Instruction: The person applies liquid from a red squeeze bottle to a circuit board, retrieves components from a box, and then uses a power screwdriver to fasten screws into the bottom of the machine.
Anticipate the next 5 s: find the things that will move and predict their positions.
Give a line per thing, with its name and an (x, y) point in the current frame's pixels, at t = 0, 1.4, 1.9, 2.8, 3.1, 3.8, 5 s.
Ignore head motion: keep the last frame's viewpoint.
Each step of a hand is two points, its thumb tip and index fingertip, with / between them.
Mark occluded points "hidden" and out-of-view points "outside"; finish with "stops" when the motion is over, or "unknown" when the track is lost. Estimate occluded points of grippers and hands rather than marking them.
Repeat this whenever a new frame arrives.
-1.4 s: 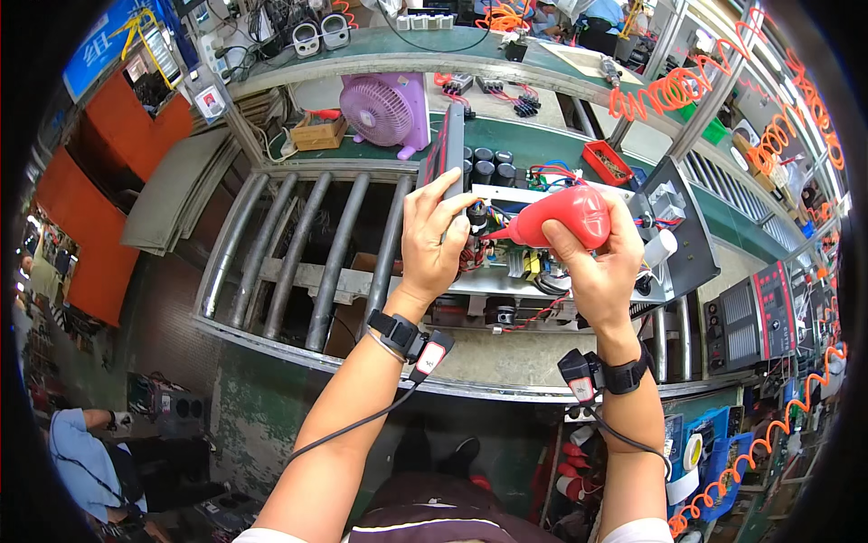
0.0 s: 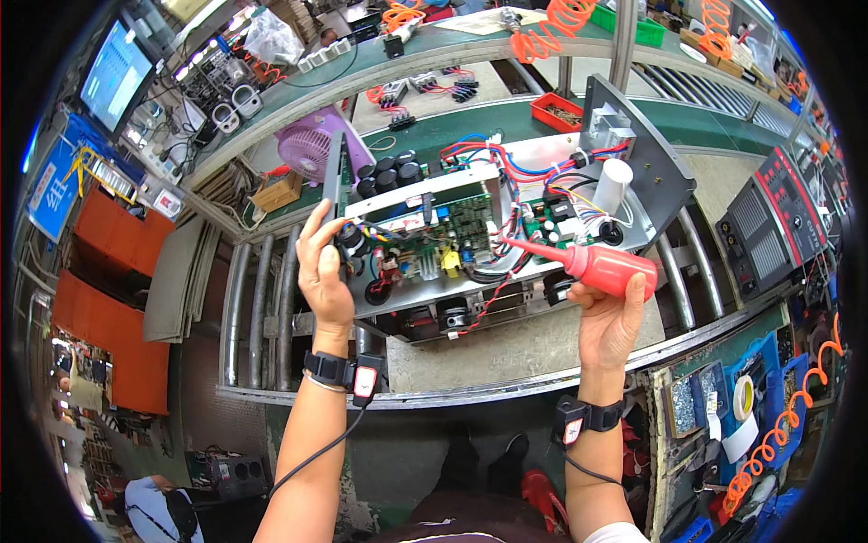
red squeeze bottle: (606, 269) (581, 184) (542, 162) (522, 161) (520, 165) (514, 170) (485, 332)
left hand: (329, 249)/(340, 220) (319, 253)/(331, 222) (314, 251)/(325, 222) (314, 249)/(324, 221) (312, 249)/(325, 220) (310, 246)/(326, 218) (314, 229)/(330, 202)
right hand: (644, 274)/(610, 252) (593, 159)/(584, 164) (542, 140)/(543, 146) (513, 141)/(525, 140) (512, 141)/(524, 143) (506, 149)/(516, 152) (467, 333)/(511, 327)

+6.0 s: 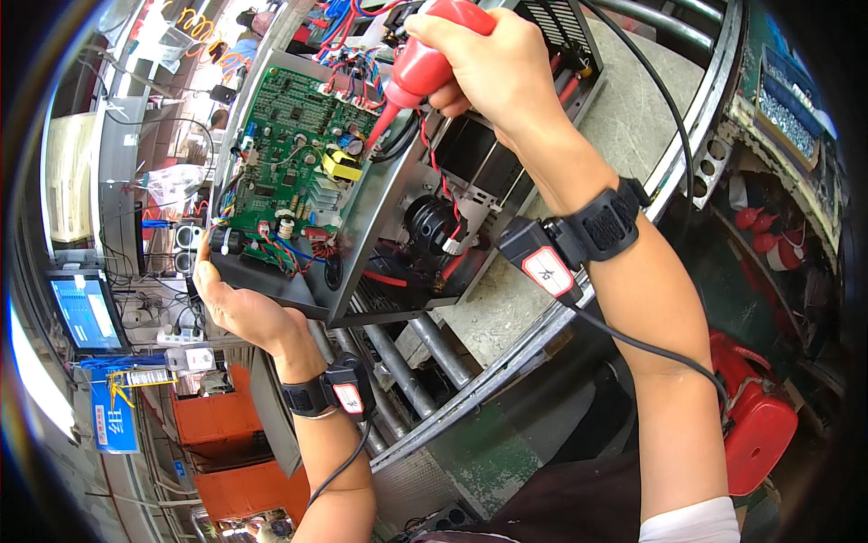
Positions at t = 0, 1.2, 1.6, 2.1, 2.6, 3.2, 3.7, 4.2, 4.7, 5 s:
red squeeze bottle: (423, 65) (411, 219) (461, 261) (565, 259) (499, 276) (495, 272) (474, 276) (467, 295) (433, 280) (427, 280)
left hand: (199, 269)/(206, 231) (217, 265)/(221, 230) (214, 260)/(221, 228) (203, 254)/(215, 221) (200, 256)/(207, 236) (192, 281)/(191, 253) (192, 275)/(191, 248) (202, 256)/(191, 236) (219, 255)/(198, 234) (205, 254)/(198, 227)
right hand: (419, 20)/(440, 38) (435, 222)/(399, 196) (449, 315)/(502, 216) (600, 250)/(582, 229) (496, 272)/(518, 254) (483, 272)/(510, 248) (459, 286)/(487, 257) (452, 309)/(473, 275) (451, 288)/(437, 270) (447, 285)/(428, 267)

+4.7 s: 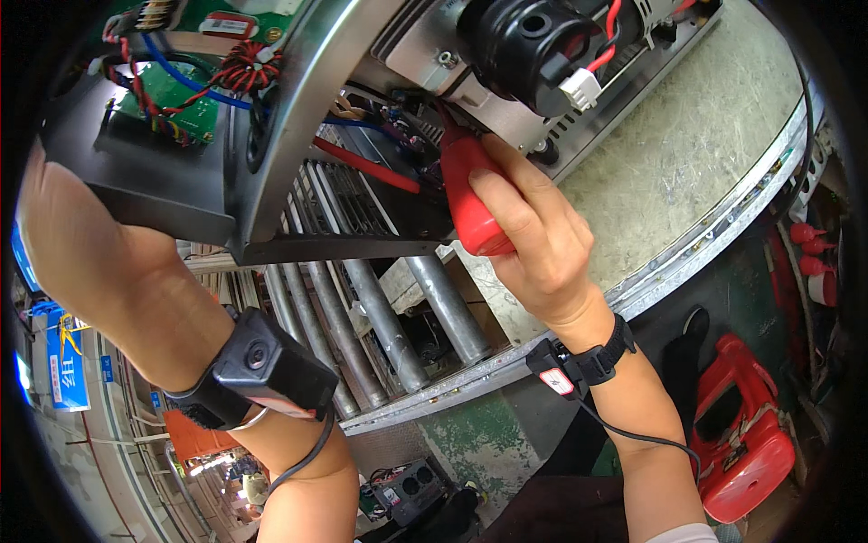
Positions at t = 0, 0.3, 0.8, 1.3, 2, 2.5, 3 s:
red squeeze bottle: (469, 190) (456, 188) (459, 185) (453, 184) (839, 225) hidden hidden
right hand: (495, 210)/(485, 169) (487, 203)/(465, 162) (494, 203)/(465, 160) (490, 205)/(452, 151) unknown

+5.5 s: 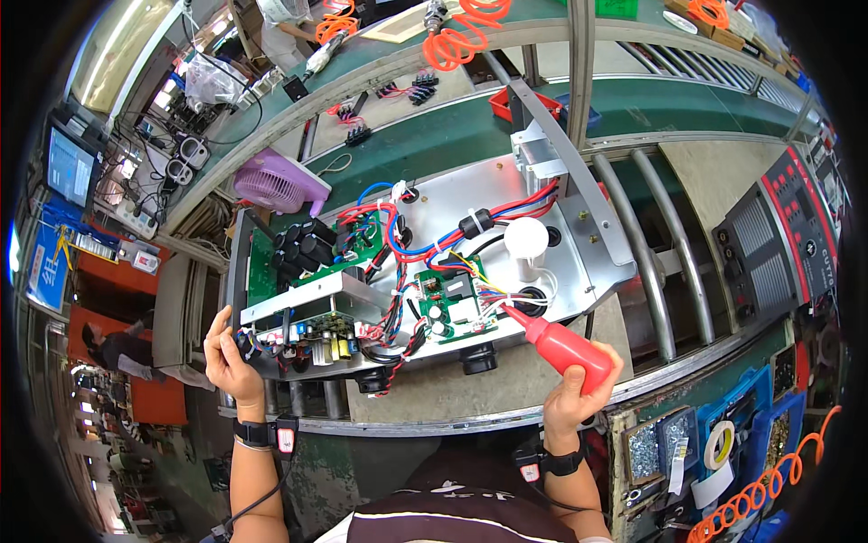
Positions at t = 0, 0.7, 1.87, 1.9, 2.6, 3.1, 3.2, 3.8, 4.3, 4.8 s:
red squeeze bottle: (566, 350) (551, 341) (547, 294) (546, 294) (445, 398) (429, 362) (403, 305) (363, 271) (363, 251) (424, 333)
left hand: (221, 335)/(232, 337) (221, 333)/(232, 333) (234, 332)/(241, 335) (235, 331)/(241, 335) (237, 323)/(242, 329) stops
right hand: (578, 368)/(598, 345) (555, 359)/(578, 335) (532, 296)/(576, 271) (533, 295)/(577, 271) (447, 408)/(440, 384) (434, 367)/(412, 330) (400, 320)/(393, 265) (362, 301)/(356, 251) (359, 289)/(360, 232) (443, 344)/(399, 309)

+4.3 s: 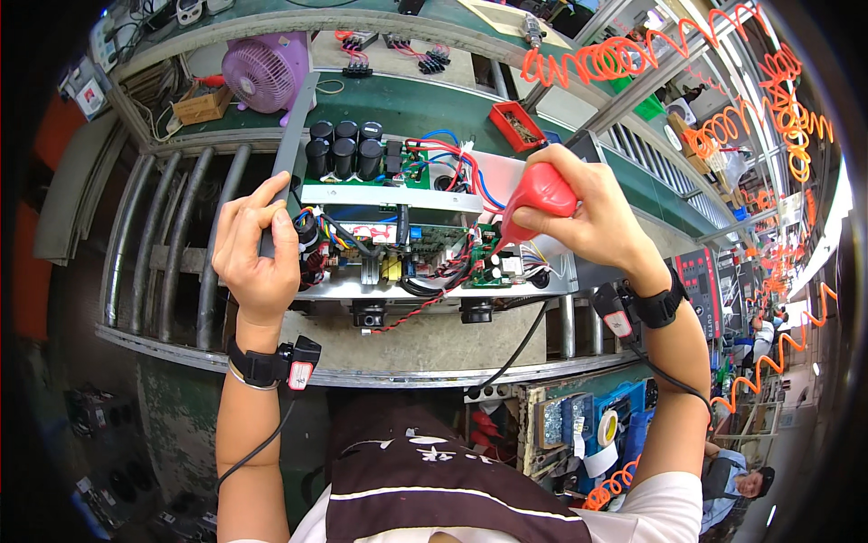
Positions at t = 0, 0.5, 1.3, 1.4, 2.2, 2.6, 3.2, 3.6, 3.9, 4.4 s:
red squeeze bottle: (537, 198) (522, 275) (464, 280) (463, 277) (493, 167) (473, 156) (622, 420) (606, 444) (597, 421) (585, 418)
left hand: (280, 208)/(282, 213) (280, 210)/(281, 214) (271, 210)/(274, 220) (273, 209)/(275, 221) (262, 221)/(267, 219) (261, 216)/(267, 217) (228, 187)/(237, 186) (266, 206)/(267, 192) (251, 222)/(254, 200) (269, 263)/(259, 231)
right hand: (516, 223)/(532, 182) (519, 289)/(523, 250) (459, 314)/(454, 293) (462, 306)/(457, 287) (487, 171)/(502, 146) (469, 160)/(479, 142) (626, 439)/(622, 411) (600, 455)/(599, 436) (579, 430)/(595, 417) (575, 435)/(590, 421)

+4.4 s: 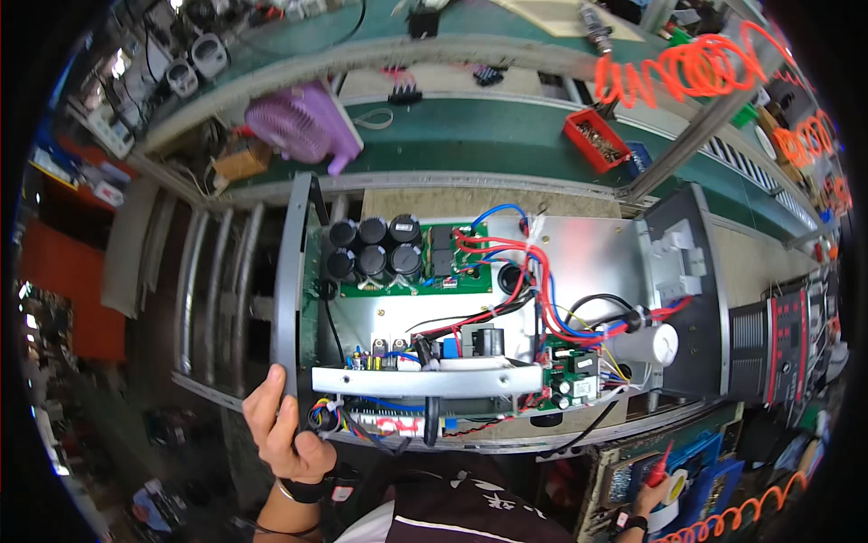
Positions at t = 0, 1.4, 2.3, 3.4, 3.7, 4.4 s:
open grey machine with circuit boards: (495, 319) (485, 329) (446, 280) (445, 270) (433, 270) (441, 276)
left hand: (306, 438)/(290, 398) (301, 381)/(290, 346) (228, 323)/(223, 317) (212, 328)/(208, 327) (202, 328)/(199, 325) (210, 345)/(204, 340)
right hand: (646, 484)/(663, 471) (609, 381)/(637, 355) (572, 377)/(589, 365) (559, 381)/(577, 366) stops

